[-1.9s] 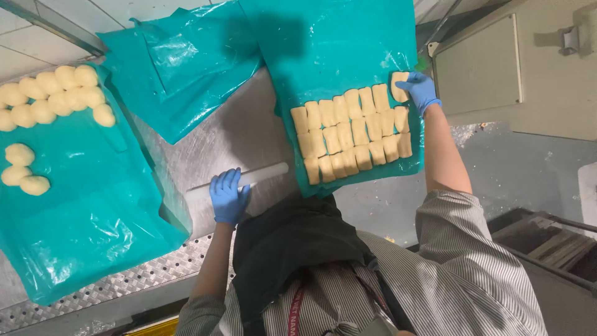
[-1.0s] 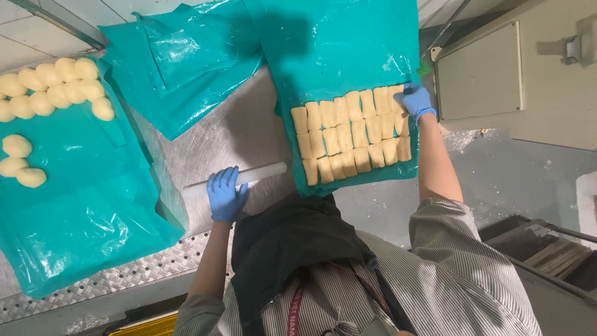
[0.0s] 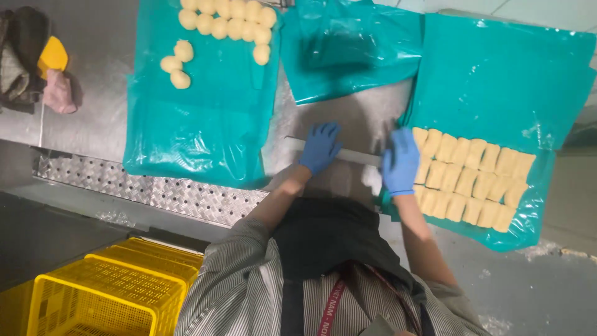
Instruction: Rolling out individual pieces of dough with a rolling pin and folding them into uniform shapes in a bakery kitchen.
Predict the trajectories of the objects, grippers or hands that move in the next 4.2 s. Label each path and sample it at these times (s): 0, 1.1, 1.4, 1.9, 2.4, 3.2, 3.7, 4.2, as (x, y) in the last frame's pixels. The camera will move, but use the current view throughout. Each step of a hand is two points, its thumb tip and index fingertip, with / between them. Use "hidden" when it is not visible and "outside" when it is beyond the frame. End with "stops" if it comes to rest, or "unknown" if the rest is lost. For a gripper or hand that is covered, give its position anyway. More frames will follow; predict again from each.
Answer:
white rolling pin: (338, 152) (329, 144) (334, 143) (347, 137) (353, 132) (354, 133) (352, 134) (343, 146)
pale yellow dough piece: (188, 19) (167, 23) outside (340, 155) (350, 156) (346, 150) (343, 153) (336, 153)
left hand: (341, 146)/(338, 127) (179, 20)/(163, 19) outside (334, 179)/(345, 169) (352, 166)/(355, 145) (347, 161)/(352, 146) (342, 163)/(348, 148) (317, 148)/(326, 134)
right hand: (388, 152)/(393, 134) (342, 155)/(349, 136) (343, 153)/(351, 134) (361, 150)/(366, 134) (370, 147)/(372, 130) (370, 146)/(371, 130) (368, 147)/(371, 130) (356, 158)/(359, 141)

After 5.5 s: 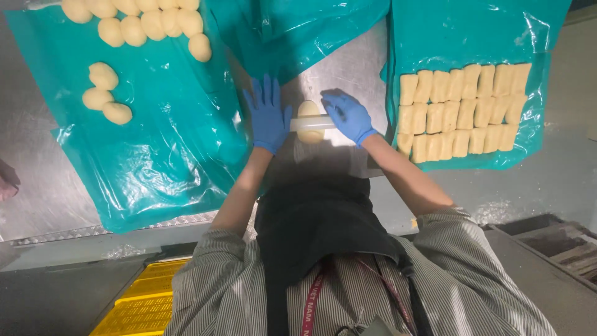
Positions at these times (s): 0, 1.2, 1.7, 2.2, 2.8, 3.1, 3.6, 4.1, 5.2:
white rolling pin: (311, 123) (301, 157) (289, 101) (287, 118) stops
pale yellow dough piece: (310, 122) (310, 122) (310, 122) (306, 147) (305, 149) (304, 147) (301, 139) (299, 140) (299, 144)
left hand: (291, 108)/(274, 80) (288, 155)/(282, 135) (281, 91)/(281, 74) (303, 118)/(299, 96) (297, 137)/(298, 123) (302, 141)/(297, 115) (308, 150)/(292, 110) (300, 137)/(282, 106) (302, 144)/(297, 126)
right hand: (328, 107)/(322, 96) (323, 146)/(323, 125) (318, 70)/(315, 53) (304, 119)/(299, 93) (313, 133)/(307, 124) (312, 138)/(308, 118) (307, 154)/(306, 113) (306, 148)/(305, 107) (307, 144)/(303, 130)

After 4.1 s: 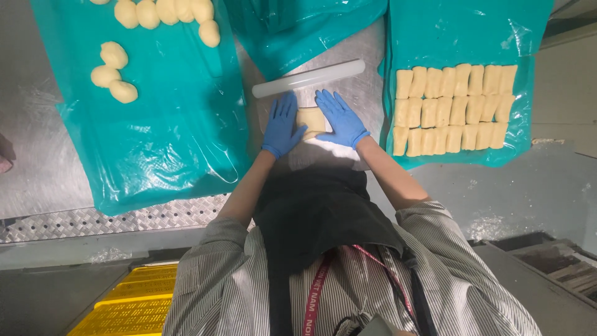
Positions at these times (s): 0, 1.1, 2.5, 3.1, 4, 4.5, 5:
pale yellow dough piece: (311, 121) (310, 125) (309, 127) (311, 110) (321, 112) (325, 109) (329, 110)
left hand: (308, 127)/(293, 96) (309, 134)/(306, 116) (300, 129)/(300, 124) (305, 118)/(305, 112) (314, 113)/(312, 102) (318, 109)/(315, 99) (317, 110)/(314, 99)
right hand: (314, 136)/(315, 97) (315, 131)/(313, 117) (311, 131)/(308, 122) (309, 123)/(315, 114) (325, 113)/(326, 102) stops

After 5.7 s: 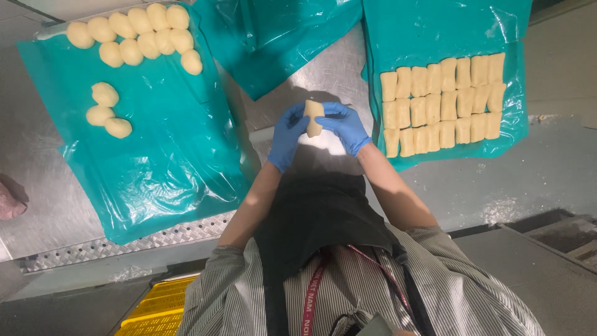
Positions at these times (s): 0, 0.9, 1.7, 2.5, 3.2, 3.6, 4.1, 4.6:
white rolling pin: (300, 126) (300, 126) (300, 126) (282, 129) (290, 126) (290, 124) (301, 107) (306, 112)
pale yellow dough piece: (313, 118) (397, 55) (391, 61) (386, 62) stops
pale yellow dough piece: (80, 35) (80, 35) (80, 35) (80, 35) (76, 48) (26, 46) (298, 130) (310, 150)
left hand: (306, 118)/(304, 106) (302, 146)/(302, 135) (302, 146)/(300, 133) (228, 104)/(222, 97) (67, 40)/(72, 47) (10, 43)/(11, 41) (299, 145)/(306, 134) (321, 162)/(316, 135)
right hand: (320, 120)/(319, 110) (400, 50)/(404, 45) (393, 65)/(398, 49) (307, 128)/(304, 107) (309, 136)/(305, 115) (310, 134)/(305, 113) (323, 115)/(322, 98) (327, 119)/(322, 107)

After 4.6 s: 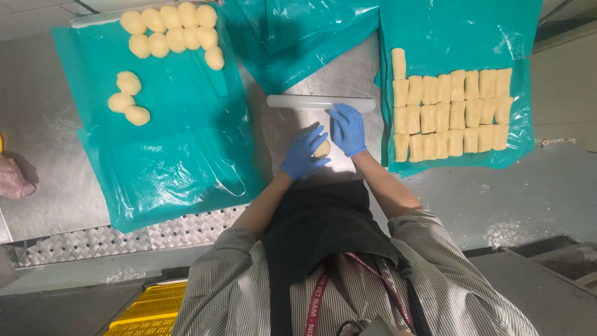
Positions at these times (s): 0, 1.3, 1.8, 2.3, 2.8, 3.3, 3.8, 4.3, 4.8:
white rolling pin: (321, 103) (321, 103) (321, 103) (318, 115) (320, 128) (315, 98) (322, 115) (324, 138) (322, 171)
pale yellow dough piece: (320, 147) (314, 133) (314, 134) (317, 129) stops
left hand: (330, 160)/(326, 134) (308, 144)/(306, 124) (306, 143)/(306, 125) (295, 125)/(303, 108) (301, 143)/(292, 119) (295, 82)/(278, 54) (294, 90)/(279, 60) (302, 140)/(290, 118) (299, 185)/(302, 167)
right hand: (338, 119)/(335, 106) (321, 136)/(318, 119) (322, 141)/(318, 125) (334, 124)/(324, 106) (328, 140)/(332, 114) (329, 123)/(319, 95) (334, 93)/(327, 79) (334, 144)/(342, 121) (342, 178)/(338, 167)

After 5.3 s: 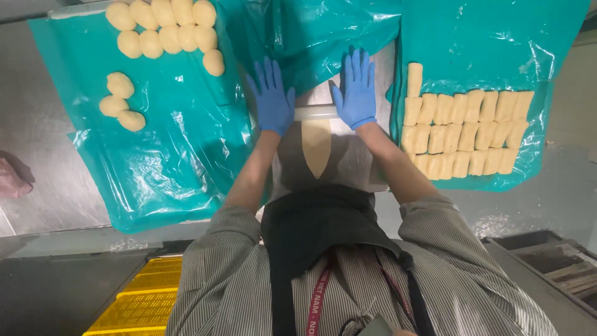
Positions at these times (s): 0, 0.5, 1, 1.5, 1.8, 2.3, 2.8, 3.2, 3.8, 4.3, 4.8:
white rolling pin: (315, 113) (315, 96) stops
left hand: (293, 88)/(273, 61) (311, 129)/(312, 120) (312, 111)/(311, 89) (310, 111)/(310, 97) (311, 121)/(311, 108) (317, 161)/(310, 123) (316, 160)/(307, 121) (316, 158)/(306, 119) (315, 151)/(298, 113) (313, 148)/(297, 108) (315, 142)/(303, 107)
right hand: (331, 85)/(349, 55) (332, 119)/(331, 122) (318, 105)/(317, 84) (319, 111)/(315, 97) (321, 118)/(316, 104) (325, 147)/(329, 121) (318, 159)/(324, 122) (316, 157)/(323, 121) (314, 153)/(324, 116) (319, 146)/(327, 107) (317, 141)/(324, 103)

